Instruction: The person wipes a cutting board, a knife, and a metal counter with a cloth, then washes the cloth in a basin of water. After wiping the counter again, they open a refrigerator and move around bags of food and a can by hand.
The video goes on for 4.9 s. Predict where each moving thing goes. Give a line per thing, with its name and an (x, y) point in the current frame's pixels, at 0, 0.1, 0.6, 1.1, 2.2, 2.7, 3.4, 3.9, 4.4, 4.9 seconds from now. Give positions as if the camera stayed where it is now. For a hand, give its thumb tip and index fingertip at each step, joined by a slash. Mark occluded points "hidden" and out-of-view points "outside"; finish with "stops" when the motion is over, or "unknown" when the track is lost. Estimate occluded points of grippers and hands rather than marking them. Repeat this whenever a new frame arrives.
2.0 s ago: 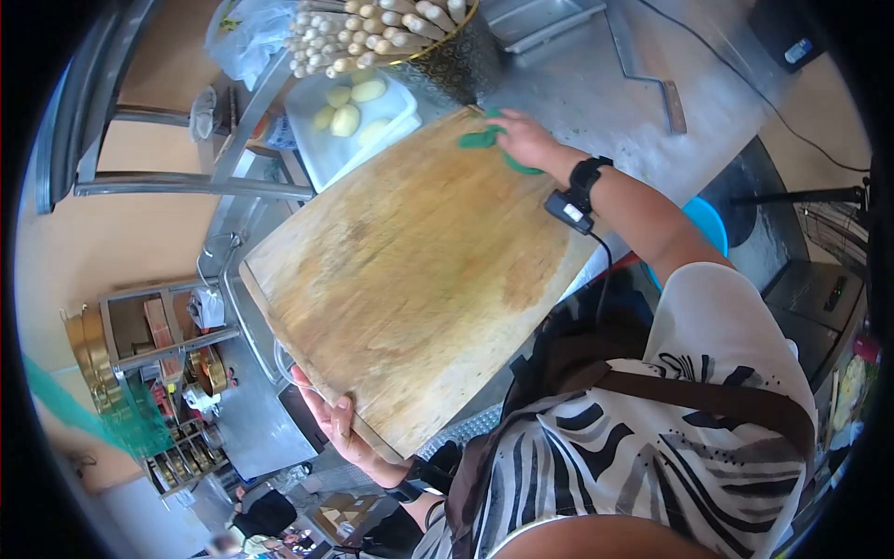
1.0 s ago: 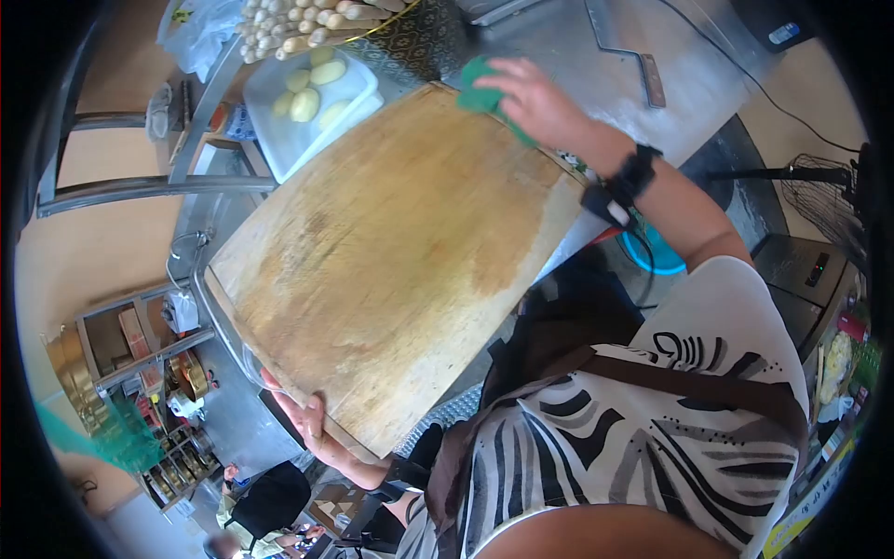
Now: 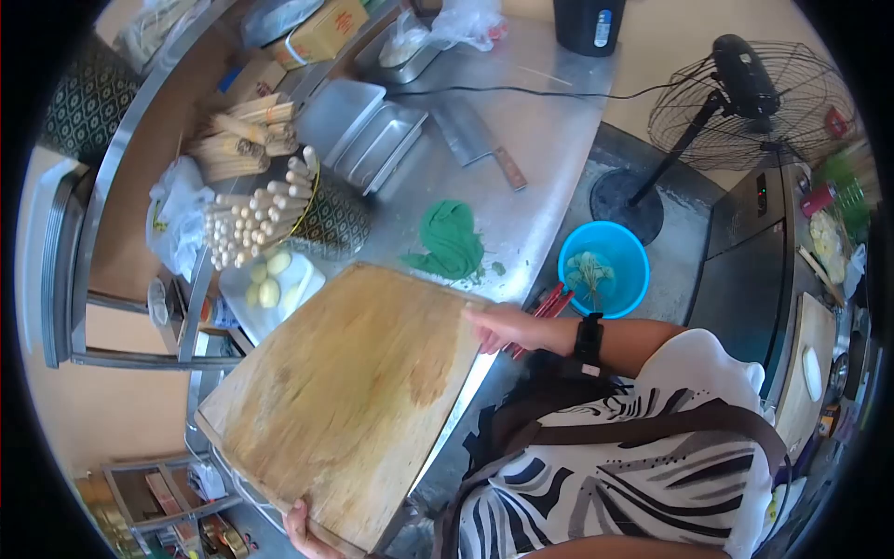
wooden cutting board: (349, 395) (353, 399) (343, 401) (490, 256) (536, 121) stops
green cloth: (448, 239) (448, 239) (448, 239) (448, 239) (448, 239) (448, 239) (448, 239) (448, 239) (411, 261) (434, 141)
cleaver with wooden handle: (472, 138) (472, 138) (472, 138) (472, 138) (472, 138) (472, 138) (425, 181) (424, 190) (387, 296) (346, 365)
left hand: (297, 516)/(298, 501) (297, 526)/(297, 508) outside/(289, 545) (443, 377)/(423, 337) (547, 184)/(531, 178) (525, 183)/(493, 169) (436, 235)/(420, 243) (457, 259)/(442, 271) (456, 376)/(441, 391) (438, 432)/(437, 448)
right hand: (463, 320)/(482, 341) (466, 333)/(488, 357) (459, 377)/(442, 380) (622, 247)/(597, 235) (593, 115)/(583, 119) (590, 105)/(583, 114) (591, 112)/(587, 128) (533, 139)/(537, 138) (416, 282)/(396, 261) (421, 141)/(423, 136)

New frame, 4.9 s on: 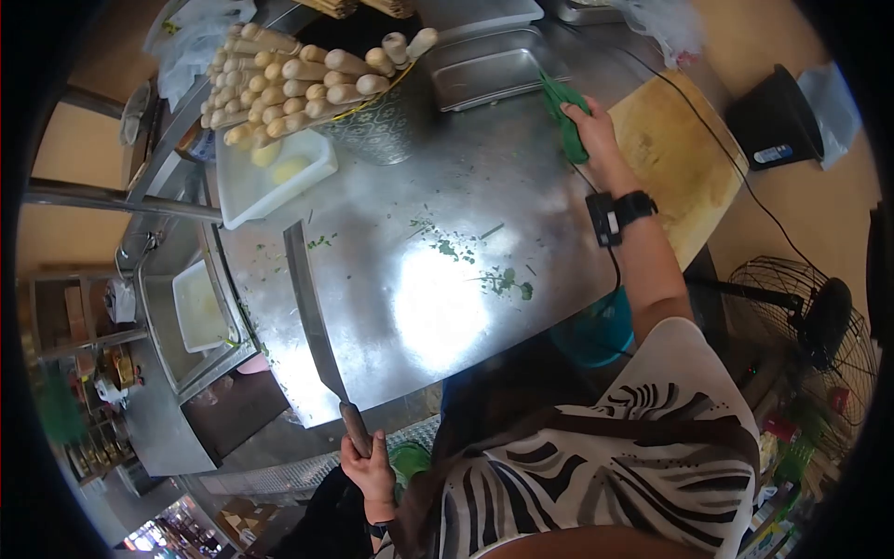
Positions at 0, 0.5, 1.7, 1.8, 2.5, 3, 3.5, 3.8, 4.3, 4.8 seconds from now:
green cloth: (566, 116) (368, 223) (333, 295) (336, 291) (427, 278) (496, 178) (469, 133) (398, 208) (288, 263) (260, 245)
cleaver with wooden handle: (316, 321) (316, 351) (284, 381) (279, 386) (295, 368) (298, 360) (359, 342) (295, 372) (251, 445) (224, 457)
left hand: (379, 432)/(370, 443) (376, 452)/(362, 456) (347, 455)/(342, 463) (342, 456)/(336, 464) (324, 444)/(315, 449) (332, 451)/(317, 454) (376, 456)/(358, 456) (374, 467)/(358, 471) (367, 496)/(365, 503) (337, 501)/(335, 509)
right hand: (557, 109)/(559, 102) (370, 248)/(358, 231) (342, 298)/(328, 284) (346, 292)/(334, 273) (413, 316)/(412, 300) (529, 170)/(526, 152) (457, 149)/(461, 124) (396, 235)/(382, 211) (291, 268)/(276, 256) (258, 262)/(249, 235)

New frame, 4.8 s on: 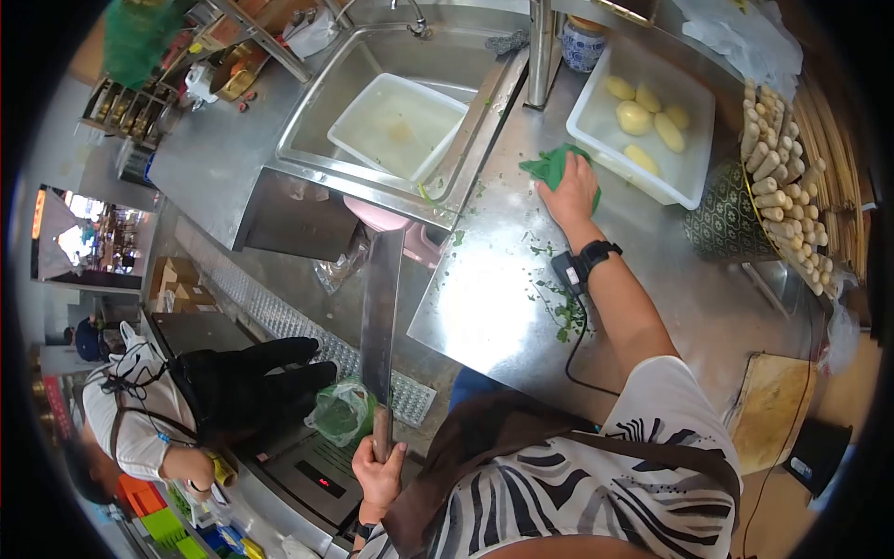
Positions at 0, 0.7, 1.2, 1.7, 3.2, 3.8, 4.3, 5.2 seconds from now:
green cloth: (560, 169) (457, 135) (451, 241) (532, 169) (528, 283) (546, 266) (711, 279) (651, 341)
cleaver with wooden handle: (380, 328) (329, 289) (316, 299) (332, 306) (491, 203) (519, 181) (514, 180) (501, 186)
left hand: (403, 445)/(387, 447) (346, 387)/(337, 391) (350, 392)/(349, 399) (368, 397)/(366, 406) (435, 292)/(418, 287) (463, 242)/(446, 227) (448, 241)/(446, 216) (347, 330)/(336, 316)
right hand: (549, 179)/(569, 155) (469, 136)/(466, 118) (452, 253)/(437, 245) (540, 158)/(554, 142) (545, 287)/(533, 265) (559, 286)/(556, 256) (701, 287)/(716, 274) (647, 357)/(667, 344)

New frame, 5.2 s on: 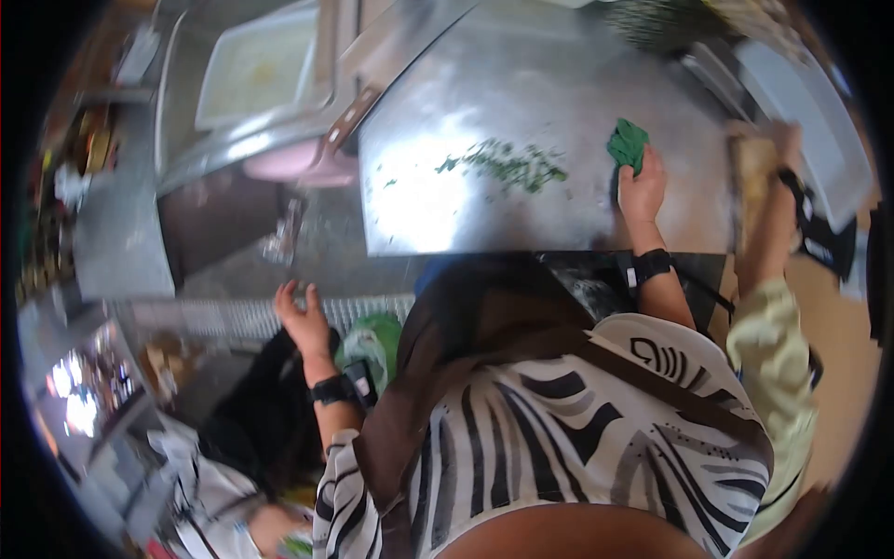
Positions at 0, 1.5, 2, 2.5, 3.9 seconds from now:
green cloth: (627, 144) (656, 151) (596, 147) (455, 93) (519, 188)
green bin lined with a plastic bag: (370, 349) (368, 357) (367, 305) (405, 295) (462, 294)
left hand: (310, 288)/(293, 282) (404, 362)/(404, 372) (364, 349)/(355, 343) (389, 333)/(380, 326) (439, 334)/(433, 334)
right hand: (631, 162)/(646, 142) (652, 140)/(656, 140) (598, 160)/(608, 137) (477, 102)/(457, 74) (539, 205)/(540, 176)

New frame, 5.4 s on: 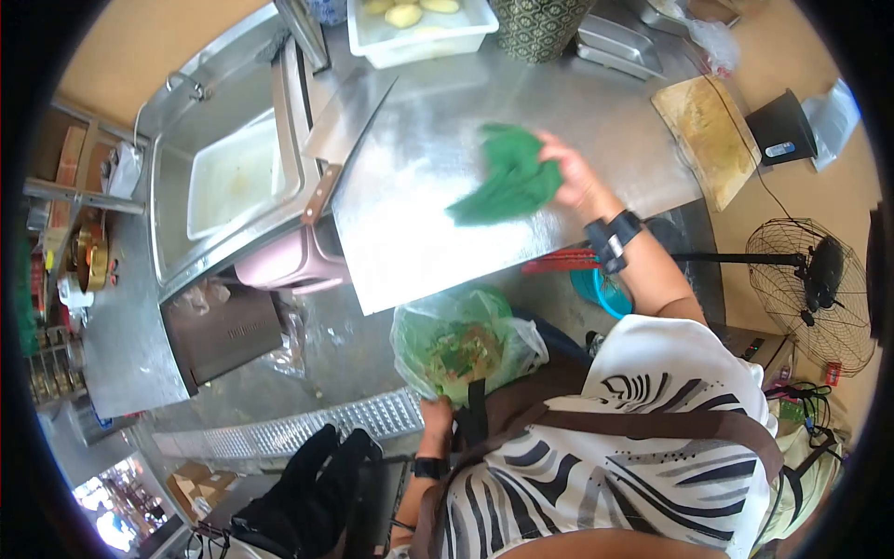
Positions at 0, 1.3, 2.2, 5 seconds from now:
green cloth: (508, 177) (437, 243) (421, 270) (212, 194)
green bin lined with a plastic bag: (458, 347) (412, 434) (403, 464) hidden
left hand: (446, 400)/(437, 388) (446, 459)/(445, 457) (383, 473)/(380, 469) (218, 185)/(220, 185)
right hand: (539, 159)/(512, 138) (440, 244)/(433, 217) (433, 265)/(420, 239) (195, 177)/(203, 180)

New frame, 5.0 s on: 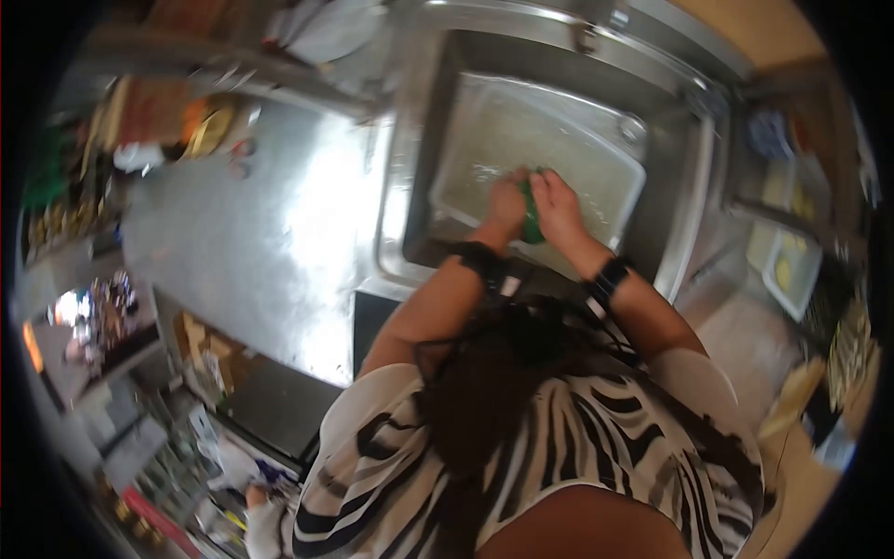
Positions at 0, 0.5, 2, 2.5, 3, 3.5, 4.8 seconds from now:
green cloth: (531, 207) (522, 192) (521, 195) (542, 177) (523, 205) (537, 198) (567, 211)
left hand: (535, 189)/(527, 177) (517, 214)/(508, 197) (506, 182)/(523, 188) (517, 195)/(510, 190) (516, 190)/(526, 202) (541, 185)/(555, 187) (564, 200)/(584, 203)
right hand: (533, 181)/(535, 184) (554, 205)/(549, 188) (511, 207)/(521, 204) (566, 183)/(575, 174) (536, 215)/(537, 204) (549, 181)/(552, 152) (586, 169)/(552, 163)

